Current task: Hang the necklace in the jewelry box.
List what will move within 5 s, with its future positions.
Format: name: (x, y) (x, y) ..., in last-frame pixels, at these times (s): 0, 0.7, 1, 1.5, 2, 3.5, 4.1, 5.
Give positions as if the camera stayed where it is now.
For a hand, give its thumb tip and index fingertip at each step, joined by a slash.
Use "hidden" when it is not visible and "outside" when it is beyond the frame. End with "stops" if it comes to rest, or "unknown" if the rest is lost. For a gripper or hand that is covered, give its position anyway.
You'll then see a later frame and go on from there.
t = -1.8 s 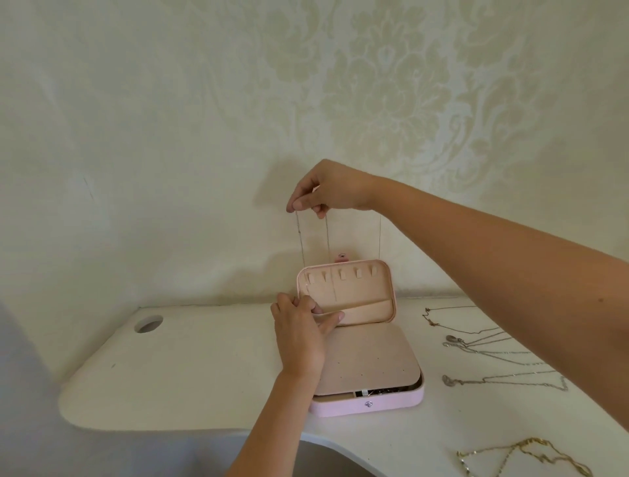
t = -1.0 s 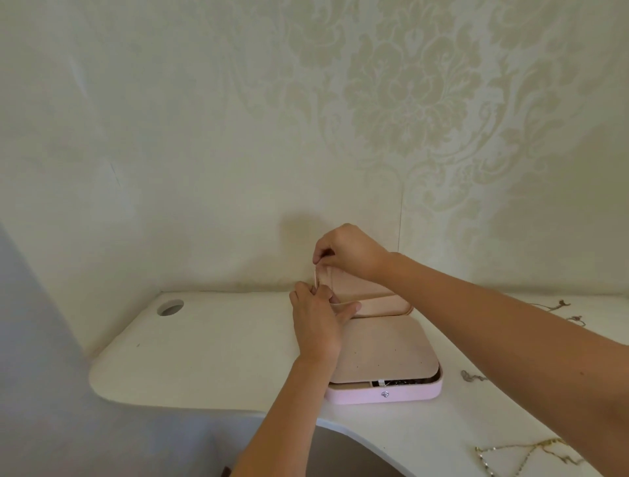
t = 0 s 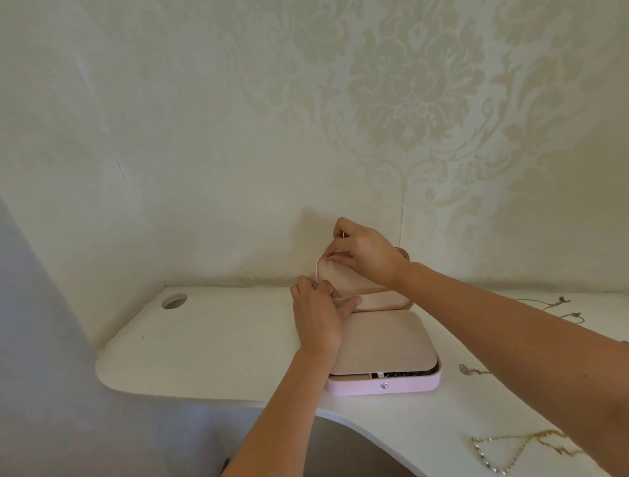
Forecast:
pink jewelry box: (375, 325) (373, 324) (371, 324) (381, 350) (381, 350) (377, 346) (377, 338) (381, 334)
thin silver chain necklace: (332, 272) (336, 290) (334, 291) hidden hidden (345, 293) (339, 290) (344, 286)
left hand: (359, 296)/(336, 297) (344, 307)/(337, 304) (339, 309)/(330, 306) (333, 311)/(316, 298) (320, 316)/(322, 305) (329, 274)/(327, 286) (339, 279)/(336, 268) (338, 270)/(343, 260)
right hand: (332, 261)/(331, 260) (348, 296)/(345, 300) (337, 296)/(337, 300) (346, 320)/(339, 323) (345, 319)/(346, 320) (338, 280)/(338, 272) (336, 264)/(331, 267) (343, 257)/(341, 262)

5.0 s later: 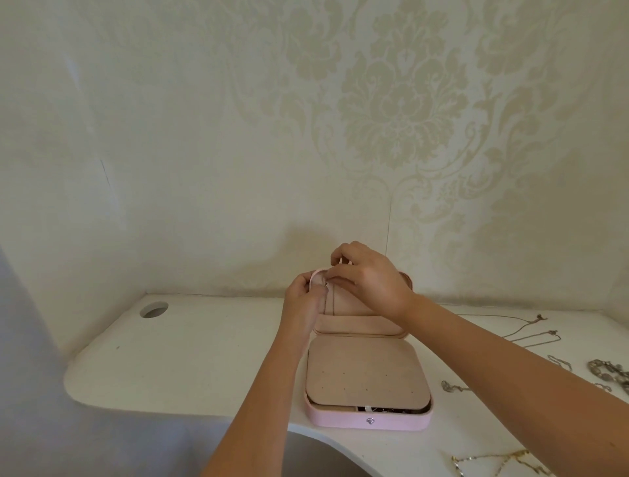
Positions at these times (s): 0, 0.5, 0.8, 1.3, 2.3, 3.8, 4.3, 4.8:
pink jewelry box: (365, 348) (367, 346) (367, 348) (371, 351) (369, 367) (384, 363) (383, 365) (391, 367)
thin silver chain necklace: (329, 299) (330, 297) (329, 297) (327, 299) (369, 322) stops
thin necklace with small pendant: (506, 323) (506, 323) (506, 323) (506, 323) (506, 323) (482, 283) (465, 287) (393, 251)
left hand: (324, 282)/(330, 273) (323, 277)/(329, 268) (318, 274)/(327, 271) (323, 278)/(329, 278) (324, 286)/(328, 283) (350, 296)/(359, 284) (338, 302)/(356, 291) (331, 308)/(354, 289)
right hand: (329, 270)/(327, 275) (337, 270)/(331, 269) (328, 266)/(328, 271) (325, 272)/(327, 273) (540, 316)/(528, 314) (482, 236)/(478, 237) (437, 194)/(429, 190) (364, 176)/(358, 170)

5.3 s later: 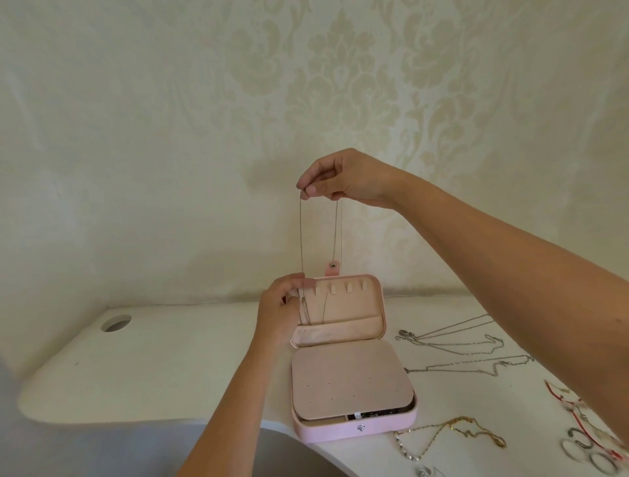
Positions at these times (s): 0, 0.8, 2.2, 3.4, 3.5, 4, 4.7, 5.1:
thin necklace with small pendant: (318, 261) (331, 286) (321, 306) (322, 314) stops
silver necklace with purple pendant: (447, 329) (447, 329) (447, 329) (447, 329) (447, 329) (477, 334) (516, 284) (500, 321)
left hand: (290, 299)/(314, 284) (294, 296)/(317, 283) (311, 297)/(300, 280) (321, 285)/(320, 264) (320, 284)/(321, 265) (320, 289)/(325, 270) stops
right hand: (309, 194)/(302, 188) (320, 245)/(314, 242) (320, 283)/(318, 281) (501, 309)/(496, 298) (493, 310)/(499, 304) (481, 311)/(491, 320) (462, 209)/(449, 189) (438, 199)/(435, 188)

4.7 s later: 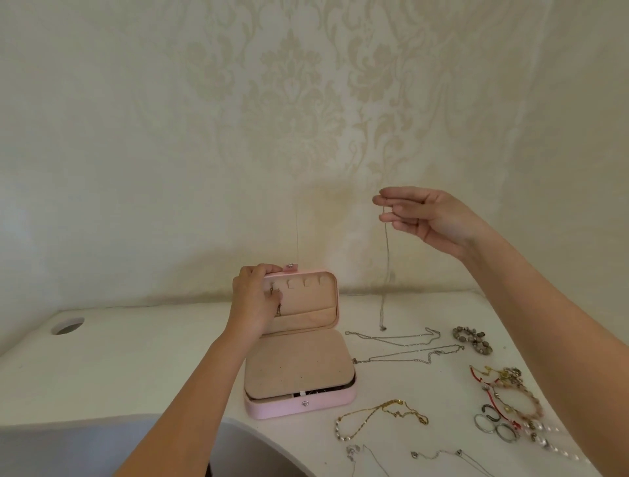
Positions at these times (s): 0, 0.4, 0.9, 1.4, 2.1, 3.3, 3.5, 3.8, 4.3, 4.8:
pink jewelry box: (298, 343) (298, 344) (299, 352) (290, 435) stops
silver necklace with purple pendant: (386, 270) (379, 302) (398, 318) (465, 341) (543, 403) hidden hidden hidden hidden hidden
left hand: (274, 291)/(279, 269) (273, 290)/(280, 268) (276, 310)/(273, 291) (387, 370)/(378, 361) (368, 291)/(375, 306) outside outside outside outside outside
right hand: (393, 213)/(381, 195) (371, 203)/(369, 193) (400, 219)/(399, 211) (433, 240)/(430, 234) (481, 210)/(481, 200) outside outside outside outside outside

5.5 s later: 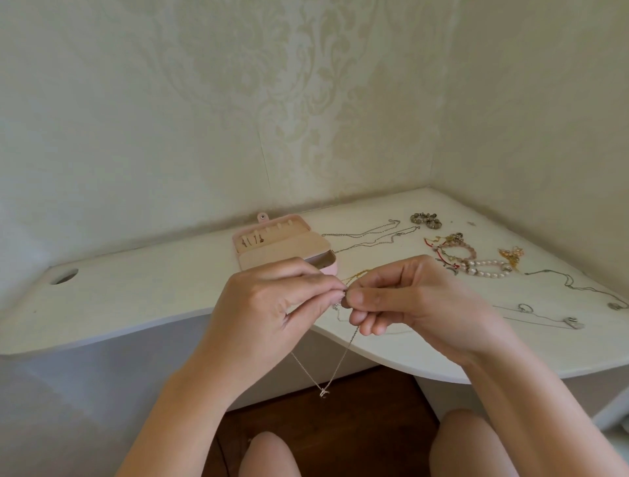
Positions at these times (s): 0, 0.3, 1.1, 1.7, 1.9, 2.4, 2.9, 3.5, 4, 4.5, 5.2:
silver necklace with purple pendant: (324, 362) (324, 363) (325, 344) (329, 363) (330, 351) (342, 358) (313, 347) (347, 310) (340, 341) (341, 360) (348, 368)
left hand: (340, 288)/(346, 278) (328, 270)/(333, 266) (338, 286)/(345, 283) (349, 300)/(364, 304) (346, 299)/(362, 303) (343, 292)/(358, 285) (325, 277)/(343, 264) (334, 282)/(353, 274) (337, 269)/(347, 261) (336, 273)/(347, 286) (337, 284)/(343, 298)
right hand: (351, 304)/(343, 311) (342, 287)/(337, 294) (342, 264)/(332, 249) (346, 300)/(346, 297) (353, 293)/(341, 291) (339, 272)/(328, 268) (339, 257)/(330, 265) (345, 269)/(332, 270) (347, 263)/(347, 267) (341, 279)/(347, 286) (339, 290)/(351, 300)

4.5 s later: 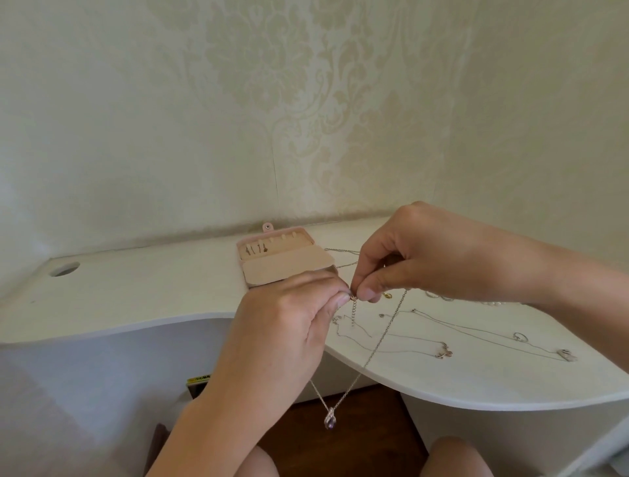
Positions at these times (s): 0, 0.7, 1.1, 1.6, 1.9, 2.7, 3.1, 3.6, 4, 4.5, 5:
silver necklace with purple pendant: (346, 372) (352, 381) (349, 333) (335, 305) (316, 212) (275, 180) (272, 186) (273, 202) (275, 216) (274, 223) (272, 224)
left hand: (347, 287)/(355, 301) (346, 298)/(350, 312) (343, 285)/(352, 281) (334, 238)/(336, 245) (286, 190)/(292, 205) (273, 241)/(268, 243) (267, 255)/(266, 254) (268, 247)/(267, 251) (268, 248)/(267, 251) stops
right hand: (351, 293)/(356, 301) (348, 304)/(359, 314) (347, 287)/(354, 298) (327, 218)/(329, 228) (295, 138)/(304, 147) (258, 119)/(257, 124) (260, 132)/(255, 129) (269, 159)/(265, 154) (268, 191)/(263, 188) (266, 206)/(264, 205) (269, 205)/(267, 204)

